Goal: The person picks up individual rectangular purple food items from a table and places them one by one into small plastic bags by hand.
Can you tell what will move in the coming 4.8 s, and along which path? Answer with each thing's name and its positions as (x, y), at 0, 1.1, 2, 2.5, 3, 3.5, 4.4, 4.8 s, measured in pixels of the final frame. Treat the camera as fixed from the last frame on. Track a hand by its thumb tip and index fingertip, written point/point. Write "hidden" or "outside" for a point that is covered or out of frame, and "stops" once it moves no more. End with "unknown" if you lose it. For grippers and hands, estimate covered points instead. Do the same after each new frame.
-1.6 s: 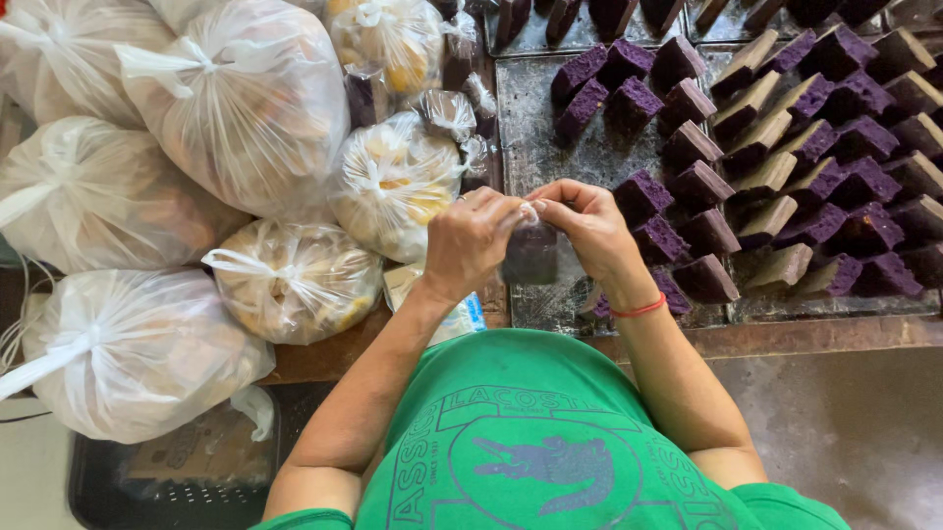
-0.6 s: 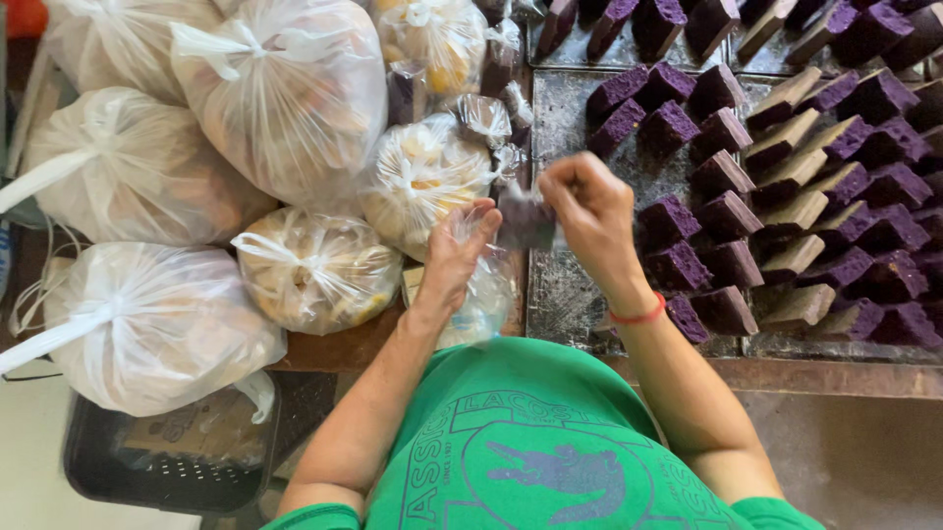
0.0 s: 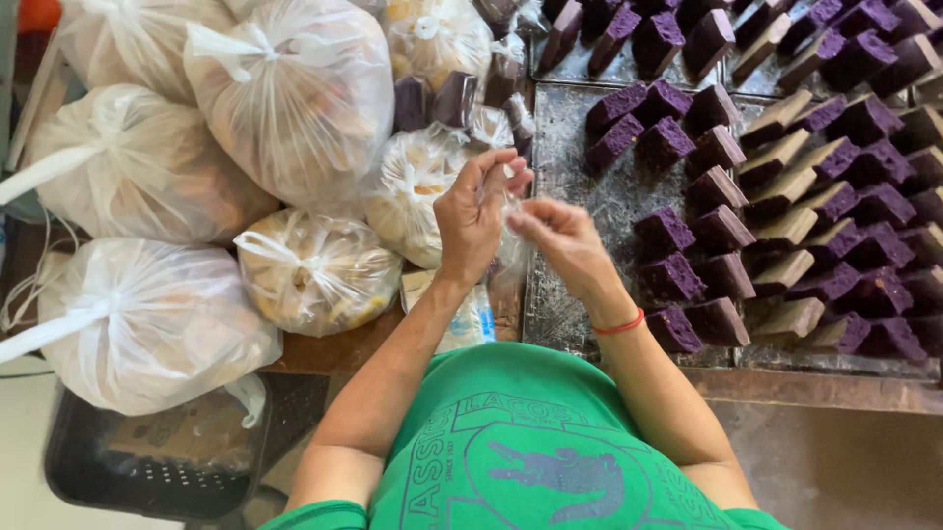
purple cake slice: (663, 233) (663, 233) (663, 233) (646, 222) (609, 192) (587, 211) (592, 240) (594, 253)
small clear plastic bag: (508, 236) (520, 256) (536, 249) (542, 238) (567, 243) (563, 244) (598, 246) (596, 234)
left hand: (504, 175)/(508, 154) (536, 210)/(540, 208) (538, 220)/(539, 224) (530, 216)/(549, 210) (563, 223)/(580, 215) (566, 216)/(576, 181) (589, 244)/(627, 197) (591, 205)/(593, 177)
right hand: (508, 224)/(504, 227) (549, 216)/(565, 198) (574, 213)/(570, 219) (622, 228)/(638, 205) (622, 216)/(647, 185) (592, 242)/(601, 205) (607, 232)/(611, 204) (632, 223)/(623, 226)

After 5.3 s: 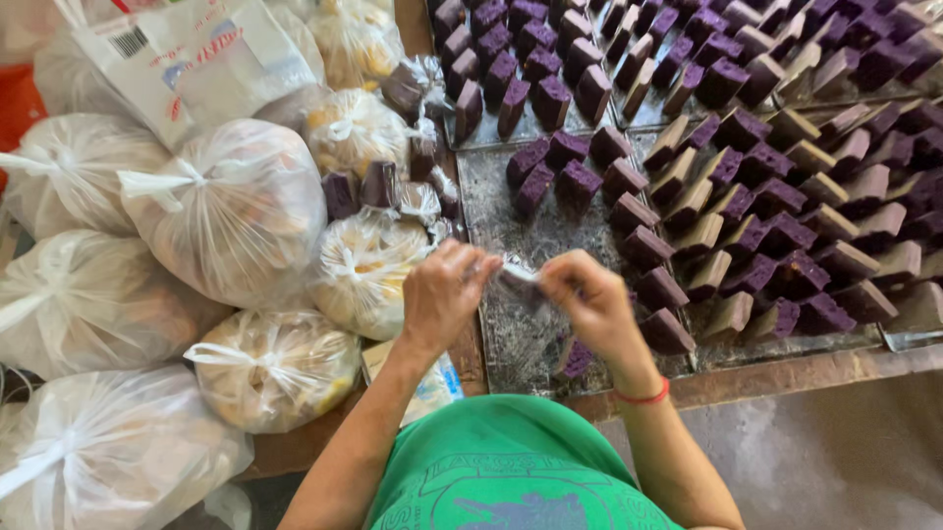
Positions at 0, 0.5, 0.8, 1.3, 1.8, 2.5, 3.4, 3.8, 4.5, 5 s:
purple cake slice: (520, 289) (518, 329) (498, 313) (467, 286) (355, 115) stops
small clear plastic bag: (519, 283) (515, 322) (494, 288) (467, 280) (355, 115) stops
small clear plastic bag: hidden hidden hidden hidden (414, 316) (512, 243) (514, 259) (519, 257) (513, 258) (521, 279)
left hand: (494, 265)/(479, 267) (505, 310)/(500, 304) (487, 288)/(485, 285) (434, 265)/(438, 264) (394, 263)/(366, 226) (491, 181)/(497, 169) (508, 196)/(494, 200) (509, 207)/(511, 218) (494, 203)/(496, 201) (514, 219)/(515, 210)
right hand: (545, 283)/(546, 281) (512, 294)/(507, 294) (504, 297)/(501, 294) (482, 261)/(482, 259) (396, 141)/(393, 139) (524, 221)/(522, 222) (535, 210)/(526, 229) (556, 199)/(554, 218) (550, 216)/(553, 222) (548, 229)/(543, 238)

